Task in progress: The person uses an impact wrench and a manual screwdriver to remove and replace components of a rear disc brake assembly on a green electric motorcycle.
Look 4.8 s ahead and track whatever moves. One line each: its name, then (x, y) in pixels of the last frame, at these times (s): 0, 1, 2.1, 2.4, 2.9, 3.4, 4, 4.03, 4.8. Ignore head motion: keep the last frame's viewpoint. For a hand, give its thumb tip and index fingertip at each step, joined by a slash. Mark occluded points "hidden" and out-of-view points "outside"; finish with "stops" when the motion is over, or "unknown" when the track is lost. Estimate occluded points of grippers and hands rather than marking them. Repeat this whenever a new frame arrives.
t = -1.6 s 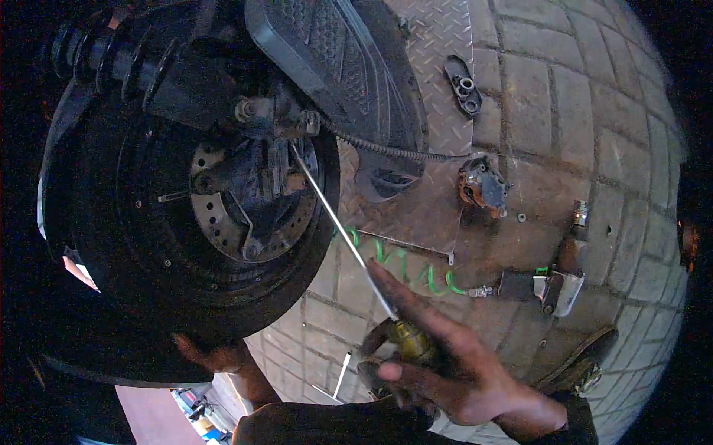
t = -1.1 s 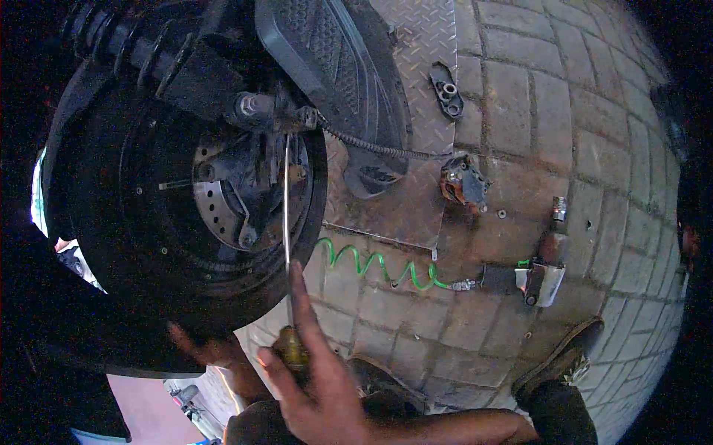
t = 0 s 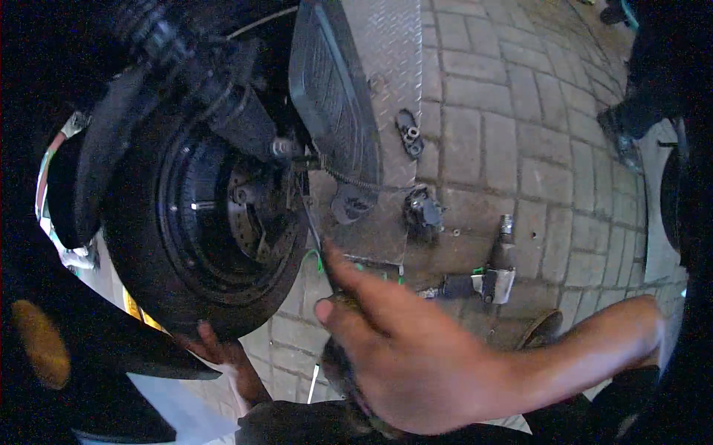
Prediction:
long screwdriver with yellow and black handle: (330, 278) (343, 300) (295, 296) (290, 288) (320, 288) (387, 249) (460, 207) (456, 192) (409, 78)
left hand: (209, 323)/(173, 324) (207, 311)/(169, 297) (200, 311)/(164, 297) (199, 308)/(167, 293) (202, 315)/(168, 303) (214, 310)/(176, 302) (336, 356)/(342, 343) (332, 351)/(339, 338) (280, 240)/(266, 202)
right hand: (324, 313)/(332, 262) (351, 337)/(353, 309) (304, 320)/(284, 325) (282, 298)/(275, 310) (312, 303)/(317, 320) (381, 274)/(375, 280) (518, 243)/(495, 213) (517, 226)/(493, 198) (454, 85)/(427, 71)

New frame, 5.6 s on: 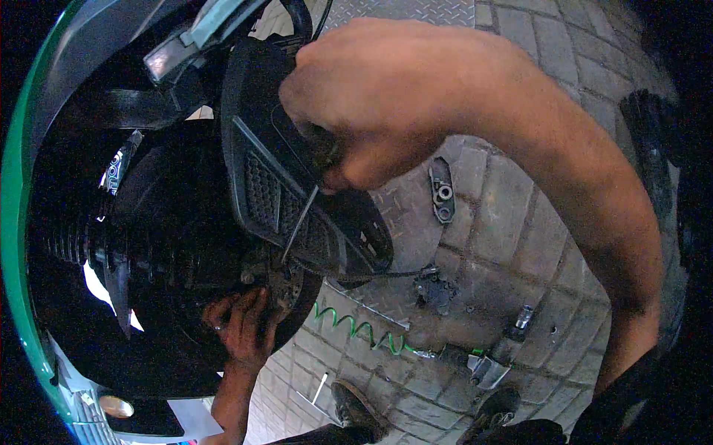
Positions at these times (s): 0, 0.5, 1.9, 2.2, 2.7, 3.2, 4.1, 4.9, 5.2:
long screwdriver with yellow and black handle: (311, 198) (396, 235) (345, 188) (322, 195) (393, 264) (375, 337) (333, 359) (360, 330) (360, 333)
left hand: (274, 314)/(263, 296) (269, 313)/(254, 296) (266, 314)/(256, 298) (263, 310)/(253, 294) (277, 300)/(266, 283) (291, 295)/(261, 278) (292, 311)/(271, 287) (291, 312)/(268, 286) (288, 307)/(267, 283)
right hand: (355, 164)/(357, 124) (437, 240)/(452, 210) (388, 162)/(370, 126) (352, 168)/(344, 122) (432, 283)/(456, 250) (393, 364)/(418, 357) (337, 384)/(335, 367) (373, 357)/(378, 343) (375, 358)/(379, 340)

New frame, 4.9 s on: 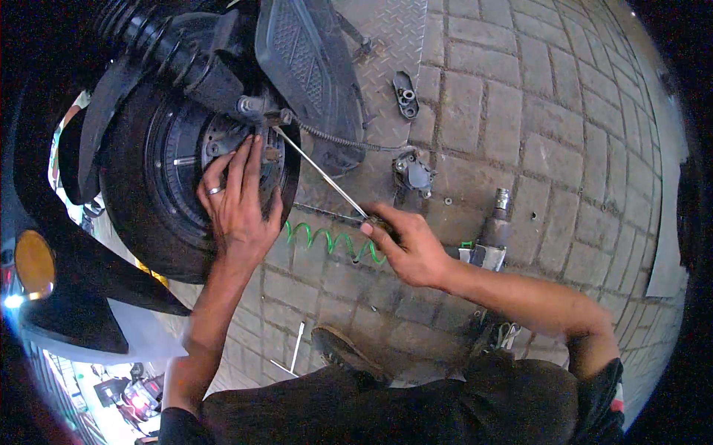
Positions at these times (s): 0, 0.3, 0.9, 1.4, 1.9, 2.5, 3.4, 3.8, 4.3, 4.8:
long screwdriver with yellow and black handle: (349, 200) (350, 207) (344, 195) (353, 189) (360, 166) (335, 197) (359, 214) (356, 213) (361, 185) (271, 245)
left hand: (271, 193)/(257, 139) (269, 188)/(254, 140) (268, 187)/(254, 144) (268, 186)/(254, 144) (268, 185)/(254, 141) (267, 187)/(249, 140) (271, 189)/(247, 138) (271, 189)/(247, 138) (276, 189)/(245, 136) (287, 186)/(245, 125)
right hand: (367, 228)/(368, 220) (368, 235)/(368, 220) (368, 236)/(365, 210) (381, 230)/(376, 205) (386, 196)/(386, 178) (349, 231)/(355, 217) (379, 213)/(350, 242) (382, 211)/(342, 246) (392, 175)/(358, 229) (267, 253)/(259, 245)

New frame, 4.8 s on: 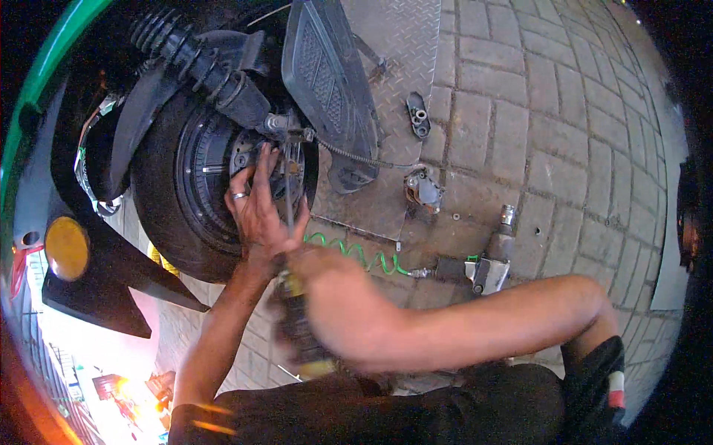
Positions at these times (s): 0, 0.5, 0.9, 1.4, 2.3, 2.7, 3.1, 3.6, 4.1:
long screwdriver with yellow and black handle: (293, 250) (379, 209) (300, 247) (298, 249) (394, 295) stops
left hand: (302, 201)/(266, 145) (301, 210)/(270, 152) (294, 203)/(266, 149) (290, 198)/(272, 154) (284, 206)/(272, 158) (284, 203)/(270, 159) (289, 226)/(278, 175) (303, 244)/(277, 197) (305, 223)/(288, 183)
right hand: (285, 259)/(277, 253) (391, 197)/(369, 237) (298, 258)/(288, 276) (299, 253)/(287, 270) (295, 192)/(307, 146) (292, 185)/(300, 150) (299, 186)/(302, 153) (297, 185)/(302, 146) (308, 150)/(305, 137)

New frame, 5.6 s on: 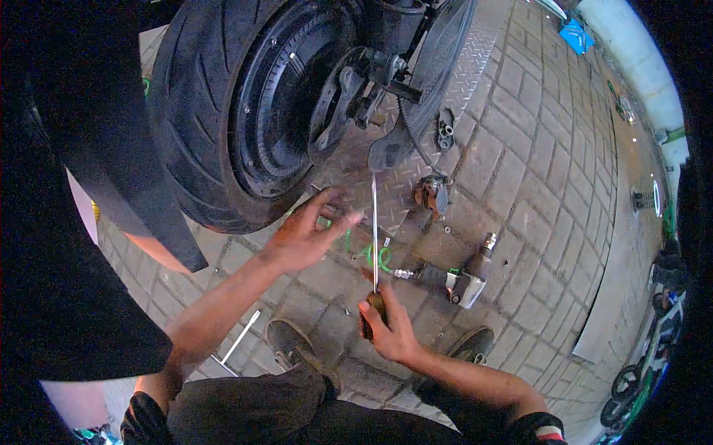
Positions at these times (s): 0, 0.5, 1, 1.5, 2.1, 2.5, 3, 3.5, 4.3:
long screwdriver with yellow and black handle: (375, 267) (341, 232) (322, 210) (325, 231) (328, 229) hidden hidden hidden (327, 248)
left hand: (352, 217)/(342, 197) (351, 181)/(349, 150) (344, 178)/(348, 149) (344, 172)/(349, 140) (343, 172)/(340, 149) (379, 176)/(358, 128) (380, 179)/(361, 132) (385, 176)/(365, 138) (323, 115)/(347, 105)
right hand: (361, 305)/(365, 281) (319, 263)/(332, 235) (289, 255)/(309, 232) (302, 258)/(300, 254) (397, 147)/(404, 131) (387, 107)/(381, 103) (386, 100)/(385, 100) (383, 109)/(382, 109) (337, 272)/(348, 244)

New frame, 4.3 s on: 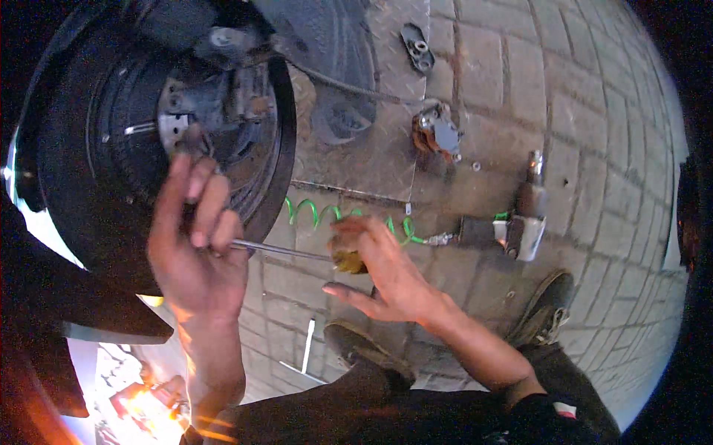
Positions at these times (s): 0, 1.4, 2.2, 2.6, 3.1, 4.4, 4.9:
long screwdriver with yellow and black handle: (317, 257) (342, 233) (266, 228) (285, 230) (404, 146) (200, 242) (351, 200)
left hand: (168, 173)/(199, 134) (245, 192)/(235, 150) (251, 165)/(226, 135) (255, 161)/(219, 136) (259, 169)/(220, 133) (244, 229)/(215, 204) (244, 164)/(206, 137)
right hand: (335, 280)/(337, 245) (383, 207)/(306, 184) (277, 213)/(243, 165) (311, 230)/(265, 194) (424, 115)/(412, 132) (198, 248)/(226, 168) (377, 160)/(327, 173)

